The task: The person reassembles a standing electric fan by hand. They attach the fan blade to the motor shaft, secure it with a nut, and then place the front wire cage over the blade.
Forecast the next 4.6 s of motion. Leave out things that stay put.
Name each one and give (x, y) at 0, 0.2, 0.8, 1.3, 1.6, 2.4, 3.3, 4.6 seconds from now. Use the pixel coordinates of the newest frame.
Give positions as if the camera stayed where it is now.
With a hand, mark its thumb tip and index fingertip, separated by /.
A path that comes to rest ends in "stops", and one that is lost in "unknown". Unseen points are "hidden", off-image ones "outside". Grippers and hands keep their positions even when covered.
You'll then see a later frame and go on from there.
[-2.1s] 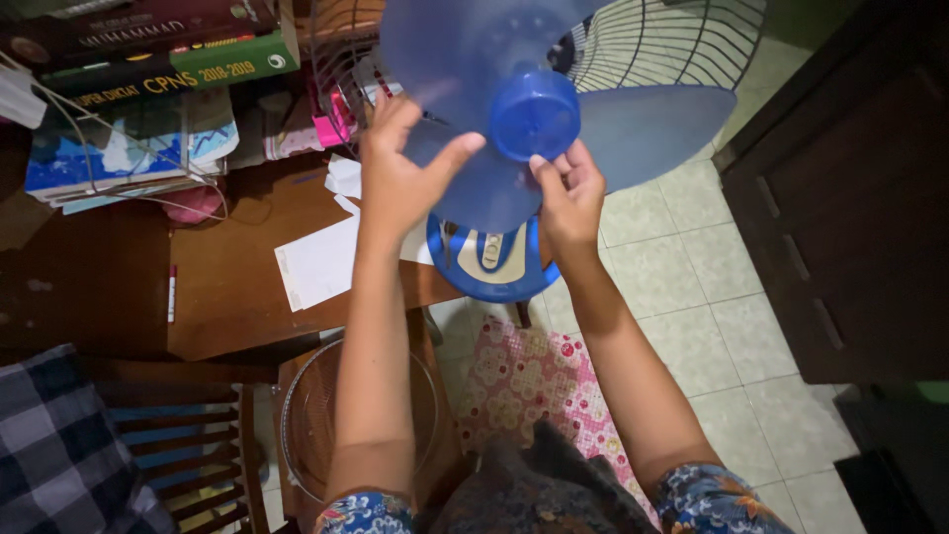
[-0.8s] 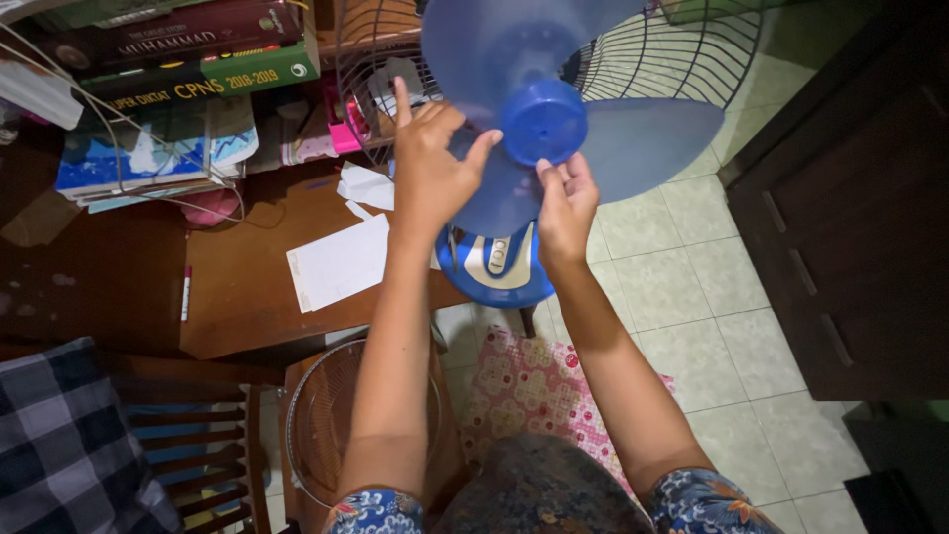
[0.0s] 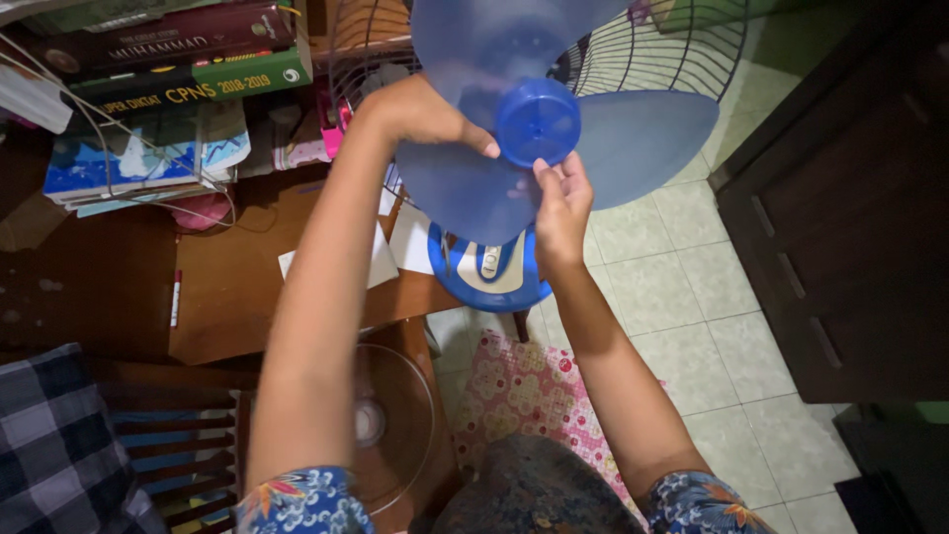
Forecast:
blue plastic fan blade: (535, 120) (535, 123) (533, 117) (533, 122) (531, 126) (531, 128) (535, 134) (520, 183)
left hand: (491, 158)/(508, 98) (488, 158)/(502, 98) (492, 146)/(510, 83) (486, 151)/(501, 95) (490, 154)/(508, 97) (486, 158)/(508, 97) (488, 169)/(504, 103) (496, 208)/(401, 163)
right hand: (539, 159)/(536, 140) (549, 144)/(534, 126) (547, 135)/(532, 119) (542, 148)/(529, 133) (540, 150)/(531, 133) (541, 148)/(531, 129) (558, 147)/(536, 129) (524, 214)/(534, 196)

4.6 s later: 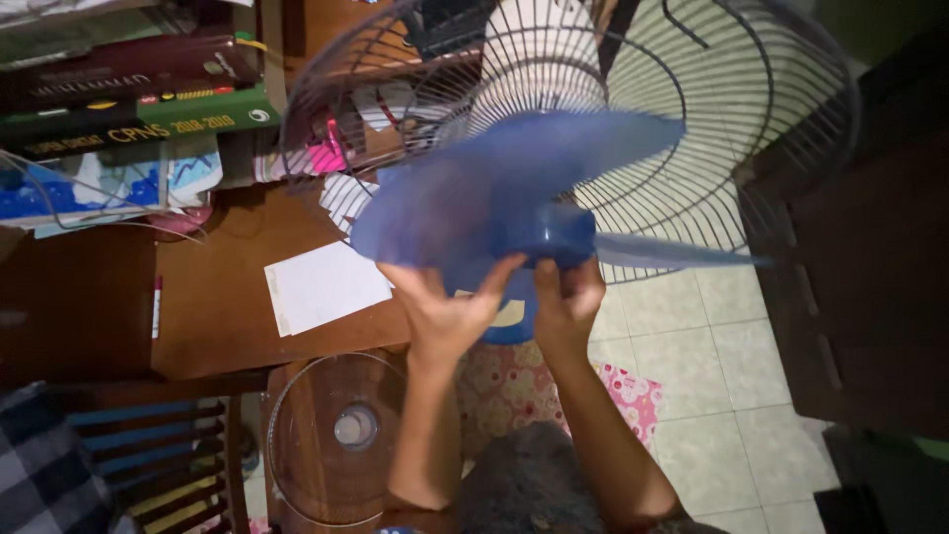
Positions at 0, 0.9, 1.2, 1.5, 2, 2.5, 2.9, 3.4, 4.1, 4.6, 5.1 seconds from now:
blue plastic fan blade: (543, 230) (556, 212) (560, 184) (562, 164) (564, 149) (567, 145) (560, 152) (554, 153) (553, 157) (553, 140) (548, 144)
left hand: (517, 262)/(414, 215) (547, 243)/(415, 185) (558, 211)/(425, 158) (556, 185)/(435, 133) (545, 165)/(439, 104) (550, 170)/(441, 111) (534, 178)/(502, 100) (537, 174)/(500, 101) (523, 179)/(479, 108) (523, 157)/(483, 119) (537, 159)/(518, 113)
right hand: (544, 258)/(555, 234) (563, 251)/(569, 219) (577, 217)/(558, 204) (588, 200)/(561, 191) (584, 177)/(556, 162) (590, 173)/(560, 172) (573, 176)/(557, 140) (567, 178)/(549, 143) (560, 177)/(553, 144) (566, 177)/(558, 140) (566, 169)/(557, 140)

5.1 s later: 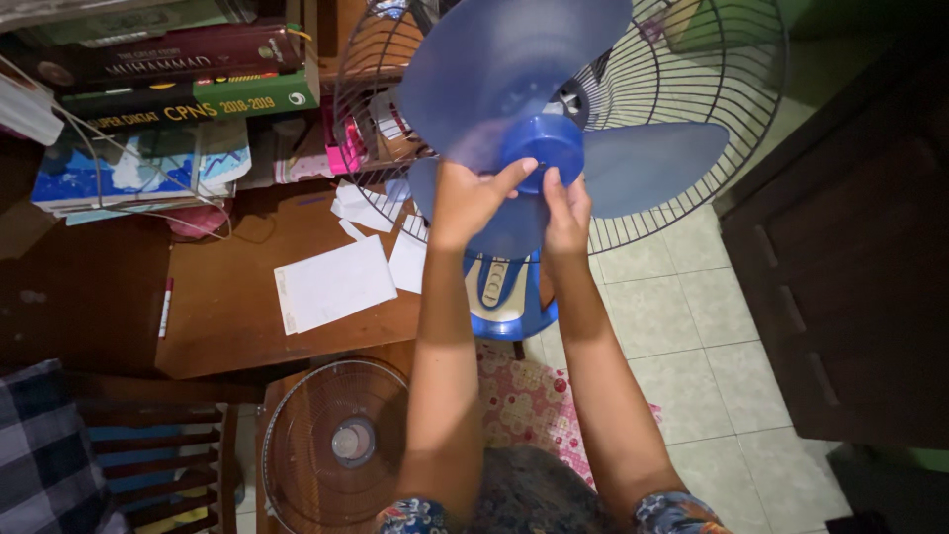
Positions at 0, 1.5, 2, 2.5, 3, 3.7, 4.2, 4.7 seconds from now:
left hand: (532, 161)/(515, 125) (529, 164)/(494, 124) (546, 177)/(442, 151) (573, 183)/(549, 148) (573, 177)/(553, 136) (567, 182)/(532, 153) (569, 205)/(544, 165) (559, 161)/(551, 150)
right hand: (557, 172)/(549, 151) (560, 215)/(575, 189) (614, 144)/(756, 113) (702, 52)/(685, 39) (720, 53)/(699, 12) (737, 37)/(706, 35) unknown

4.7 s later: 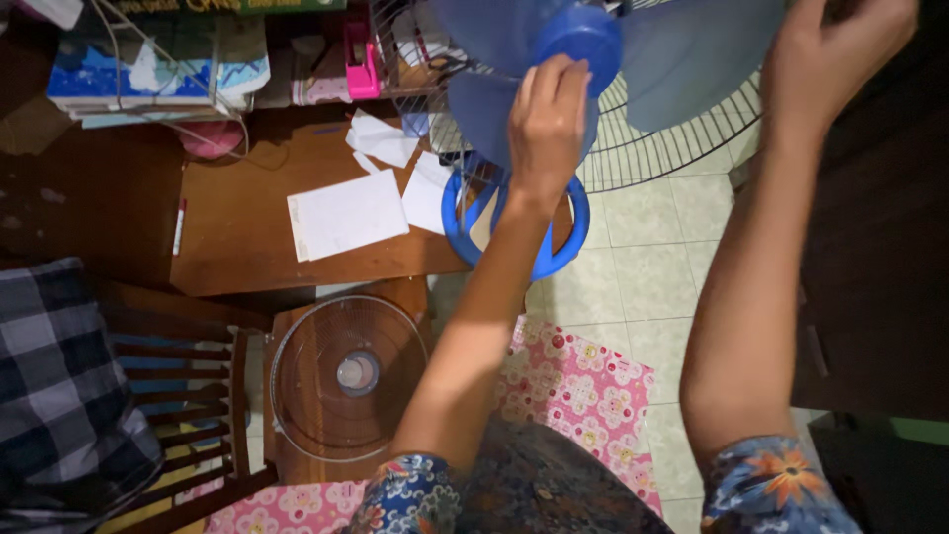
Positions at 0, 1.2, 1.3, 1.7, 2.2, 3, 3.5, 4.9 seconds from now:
blue plastic fan blade: (575, 47) (567, 113) (596, 85) (599, 67) (545, 38) outside (510, 14) hidden
left hand: (589, 75)/(583, 60) (593, 114)/(589, 96) (595, 103)/(596, 81) (606, 101)/(602, 82) (528, 93)/(518, 103) (510, 116)/(502, 131) (495, 94)/(488, 107) (365, 386)/(354, 380)
right hand: outside (600, 112)/(600, 98) (605, 100)/(603, 83) (604, 117)/(603, 103) (606, 120)/(605, 77) (511, 159)/(489, 106) (498, 166)/(481, 121) (388, 373)/(380, 358)

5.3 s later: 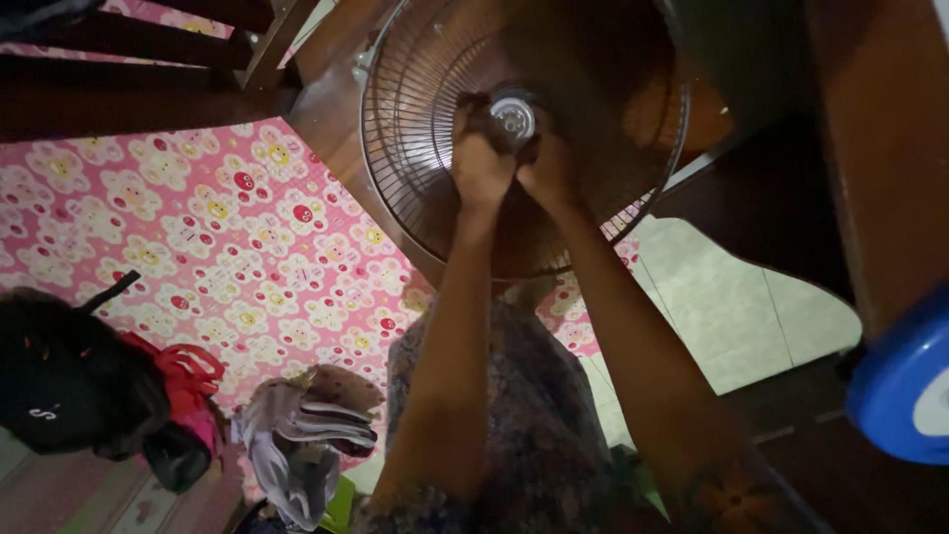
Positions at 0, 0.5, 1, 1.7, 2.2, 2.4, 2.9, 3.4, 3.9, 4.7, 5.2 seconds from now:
white plastic blade nut: (510, 119) (668, 196) outside outside outside outside outside outside outside outside outside
left hand: (514, 144)/(487, 101) (635, 195)/(642, 184) outside unknown
right hand: (523, 158)/(532, 110) (644, 230)/(710, 191) outside unknown

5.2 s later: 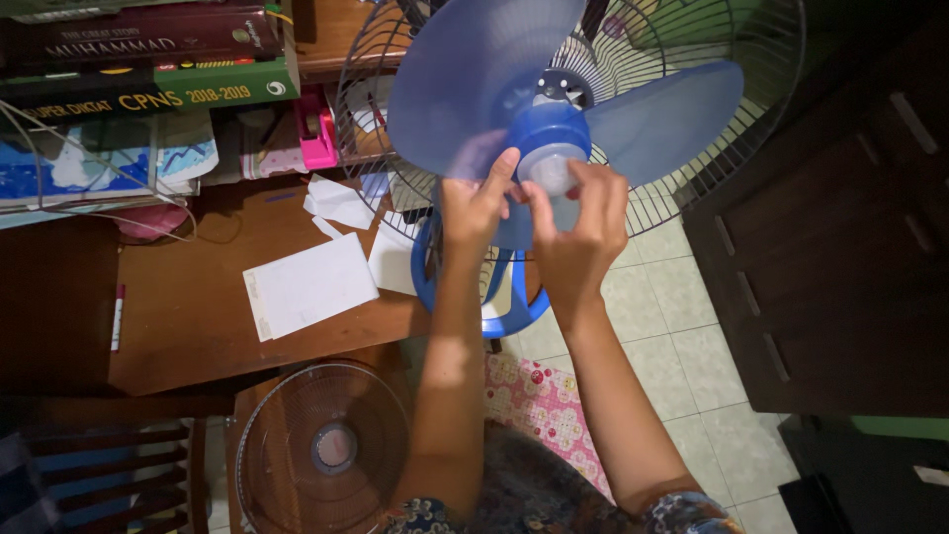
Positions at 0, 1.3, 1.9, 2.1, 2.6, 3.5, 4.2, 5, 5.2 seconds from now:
right hand: (532, 185)/(571, 161) (544, 200)/(549, 181) (535, 170)/(567, 148) (532, 182)/(540, 160) (534, 230)/(525, 202) (535, 220)/(521, 189) (526, 222)/(549, 175) (529, 220)/(541, 188) (526, 220)/(532, 202)

